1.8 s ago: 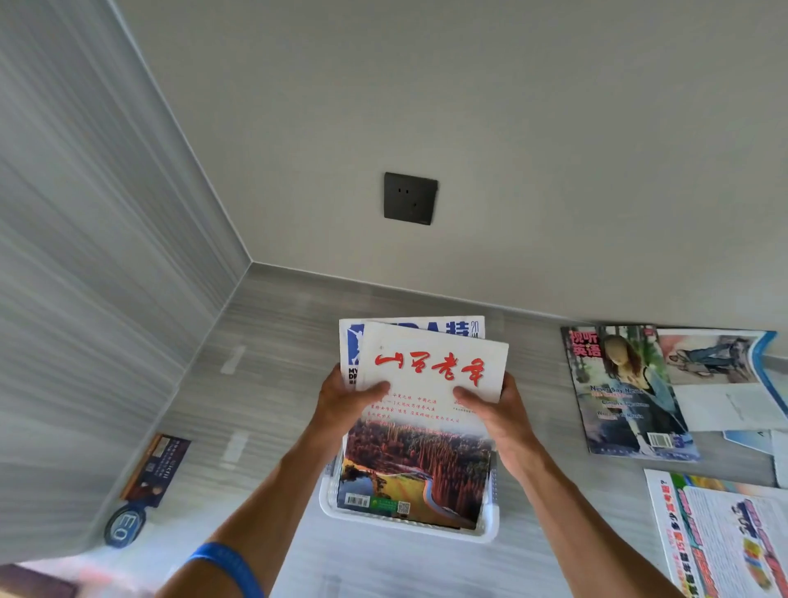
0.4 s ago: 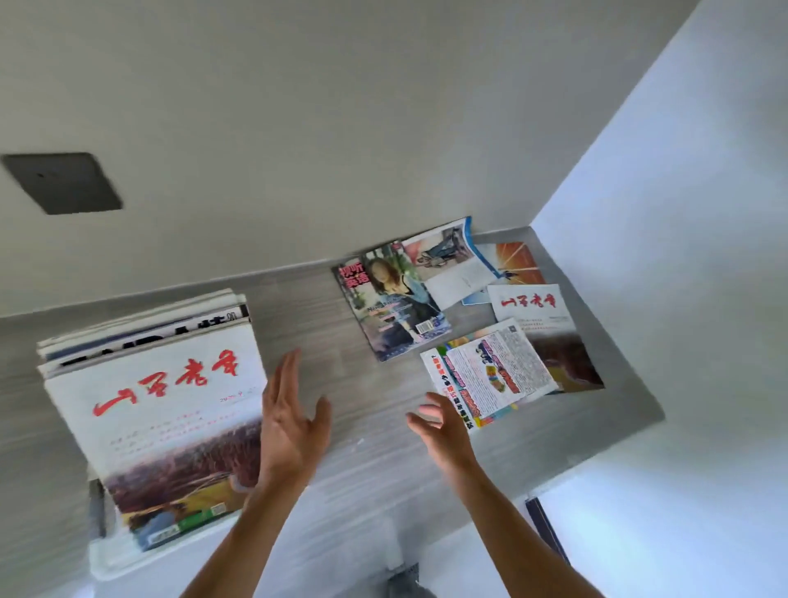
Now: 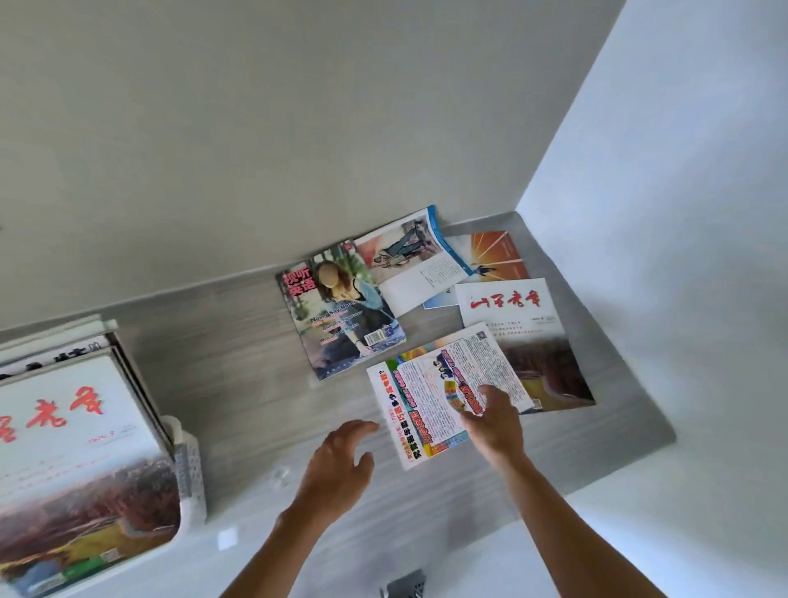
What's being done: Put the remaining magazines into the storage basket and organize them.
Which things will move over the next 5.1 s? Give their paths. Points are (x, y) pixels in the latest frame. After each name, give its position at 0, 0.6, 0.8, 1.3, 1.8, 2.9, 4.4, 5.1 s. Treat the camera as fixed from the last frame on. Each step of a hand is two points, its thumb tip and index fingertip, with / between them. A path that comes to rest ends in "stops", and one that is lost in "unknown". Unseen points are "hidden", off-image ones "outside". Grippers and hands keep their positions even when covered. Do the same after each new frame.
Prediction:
small magazine with red and blue cover: (449, 392) (431, 364) (406, 380) (353, 405) (68, 448) (123, 507) (123, 507) hidden
white magazine with forest cover: (527, 342) (527, 342) (527, 342) (527, 342) (527, 342) (521, 344) (28, 434) (45, 488)
left hand: (375, 454)/(382, 422) (395, 337)/(419, 362) (387, 359)/(392, 358) (288, 462)/(290, 437) outside (458, 411)/(459, 391) outside outside
right hand: (466, 408)/(484, 388) (485, 389)/(490, 392) (471, 450)/(452, 441) (364, 435)/(366, 420) (96, 455)/(73, 453) (480, 409)/(486, 383) (140, 428)/(117, 431) (127, 460)/(121, 468)

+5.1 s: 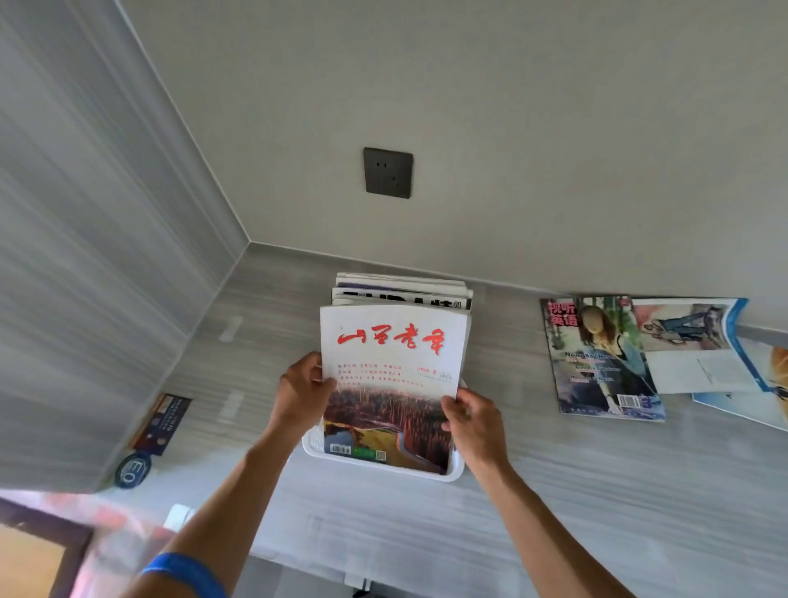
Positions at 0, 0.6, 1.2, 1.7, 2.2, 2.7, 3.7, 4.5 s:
white magazine with forest cover: (392, 386) (392, 313) stops
magazine with woman on cover: (601, 356) (603, 354) (601, 458) (625, 430) (401, 365) (387, 390) stops
white magazine with night bridge cover: (696, 345) (696, 345) (696, 345) (696, 345) (696, 345) (696, 345) (679, 351) (615, 484)
left hand: (332, 378)/(337, 364) (542, 406)/(549, 381) (571, 458)/(555, 436) (594, 444)/(599, 444) (342, 383)/(355, 376) (411, 382)/(415, 354) (592, 407)/(600, 381) (577, 495)/(578, 475)
right hand: (445, 397)/(438, 400) (583, 406)/(590, 379) (631, 516)/(638, 484) (654, 451)/(657, 432) (455, 393)/(455, 401) (503, 429)/(502, 410) (679, 395)/(677, 387) (646, 465)/(645, 439)

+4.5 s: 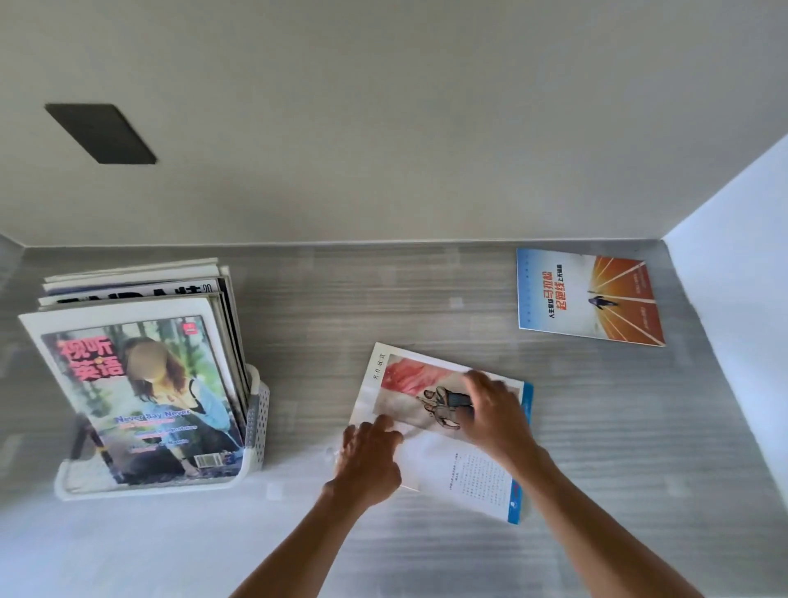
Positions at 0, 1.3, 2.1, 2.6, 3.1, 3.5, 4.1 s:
white magazine with night bridge cover: (443, 432) (378, 361) (144, 339) (169, 390) stops
small magazine with orange field cover: (589, 297) (589, 297) (589, 297) (589, 297) (589, 297) (592, 294) (483, 410)
left hand: (390, 457)/(401, 434) (302, 377)/(316, 363) outside (137, 405)/(137, 369) (455, 359)/(468, 329) (474, 369)/(481, 344) (433, 426)/(438, 407)
right hand: (459, 410)/(463, 382) (420, 379)/(414, 358) (178, 362)/(180, 366) (285, 387)/(279, 367) (544, 387)/(540, 369) (544, 343)/(559, 314) (456, 489)/(454, 468)

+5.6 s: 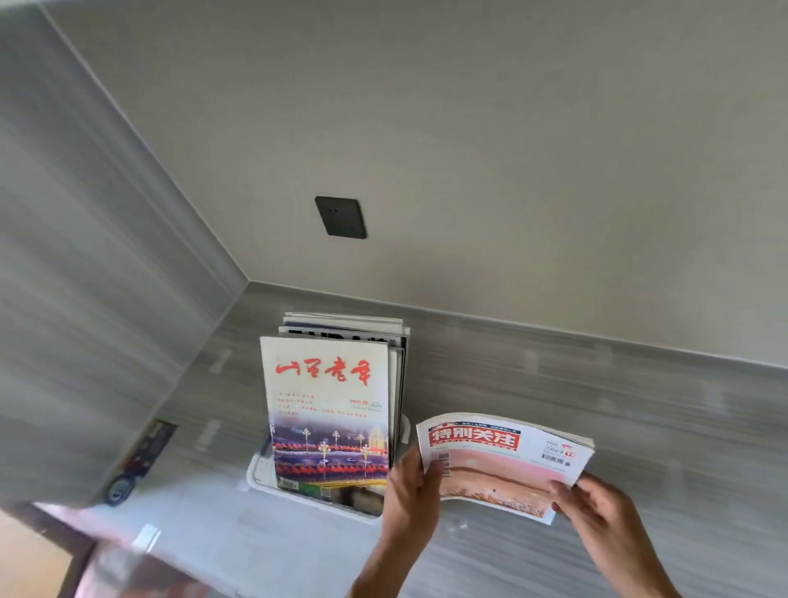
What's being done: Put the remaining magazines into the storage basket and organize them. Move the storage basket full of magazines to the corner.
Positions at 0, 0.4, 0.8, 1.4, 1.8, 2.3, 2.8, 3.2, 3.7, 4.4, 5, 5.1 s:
white plastic storage basket: (320, 493) (320, 493) (320, 493) (339, 522) (316, 529) (316, 529) (338, 514) (345, 523) (239, 475) (133, 437) stops
white magazine with night bridge cover: (329, 411) (329, 411) (329, 411) (329, 411) (361, 375) hidden hidden hidden hidden hidden hidden hidden
small magazine with orange field cover: (502, 466) (334, 385) (326, 428) (345, 461) (338, 459) (343, 479) (358, 463) (365, 470) (248, 432) (158, 409) (138, 406) (136, 407)
stack of magazines: (345, 328) (345, 328) (345, 328) (345, 328) (373, 362) (373, 412) (386, 355) (387, 361) (231, 348) (144, 358) (129, 360) (130, 359)
left hand: (429, 455)/(434, 445) (250, 397)/(256, 382) (262, 429)/(260, 420) (279, 517)/(275, 460) (313, 430)/(308, 391) (302, 483)/(298, 426) (278, 500)/(292, 468) (269, 517)/(292, 479) (192, 515)/(193, 489) (92, 477)/(72, 458) (81, 417)/(37, 408) (82, 412)/(45, 401)
right hand: (542, 482)/(534, 468) (377, 397)/(375, 398) (362, 458)/(366, 445) (356, 555)/(370, 543) (356, 438)/(374, 397) (359, 494)/(389, 440) (397, 510)/(429, 474) (404, 555)/(403, 528) (312, 456)/(296, 435) (218, 403)/(208, 393) (153, 456)/(158, 435) (155, 459)/(156, 439)

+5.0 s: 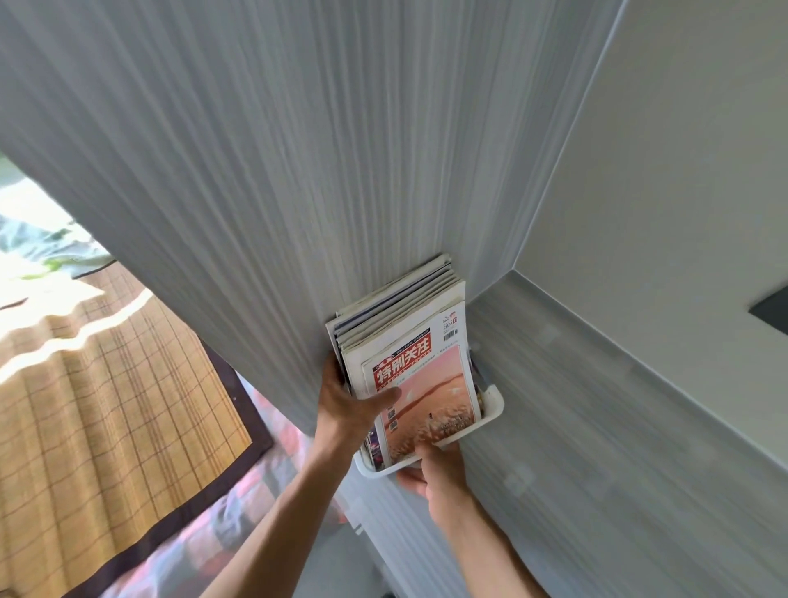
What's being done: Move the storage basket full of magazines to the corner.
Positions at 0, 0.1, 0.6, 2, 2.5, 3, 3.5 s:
white plastic storage basket: (427, 432) (426, 433) (409, 429) (404, 436) (402, 424) stops
small magazine with orange field cover: (422, 388) (421, 388) (396, 391) (399, 384) (402, 385) (389, 377) (387, 376)
stack of magazines: (398, 308) (399, 309) (375, 315) (376, 314) (384, 315) (375, 322) (370, 318)
left hand: (399, 390)/(362, 353) (400, 383)/(371, 349) (369, 413)/(322, 369) (375, 427)/(321, 389) (377, 407)/(336, 376) (365, 411)/(321, 376) (338, 406)/(316, 386)
right hand: (414, 451)/(417, 423) (415, 455)/(416, 428) (407, 424)/(401, 416) (440, 413)/(448, 414) (427, 353)/(416, 311) (422, 351)/(415, 309) (417, 333)/(419, 290)

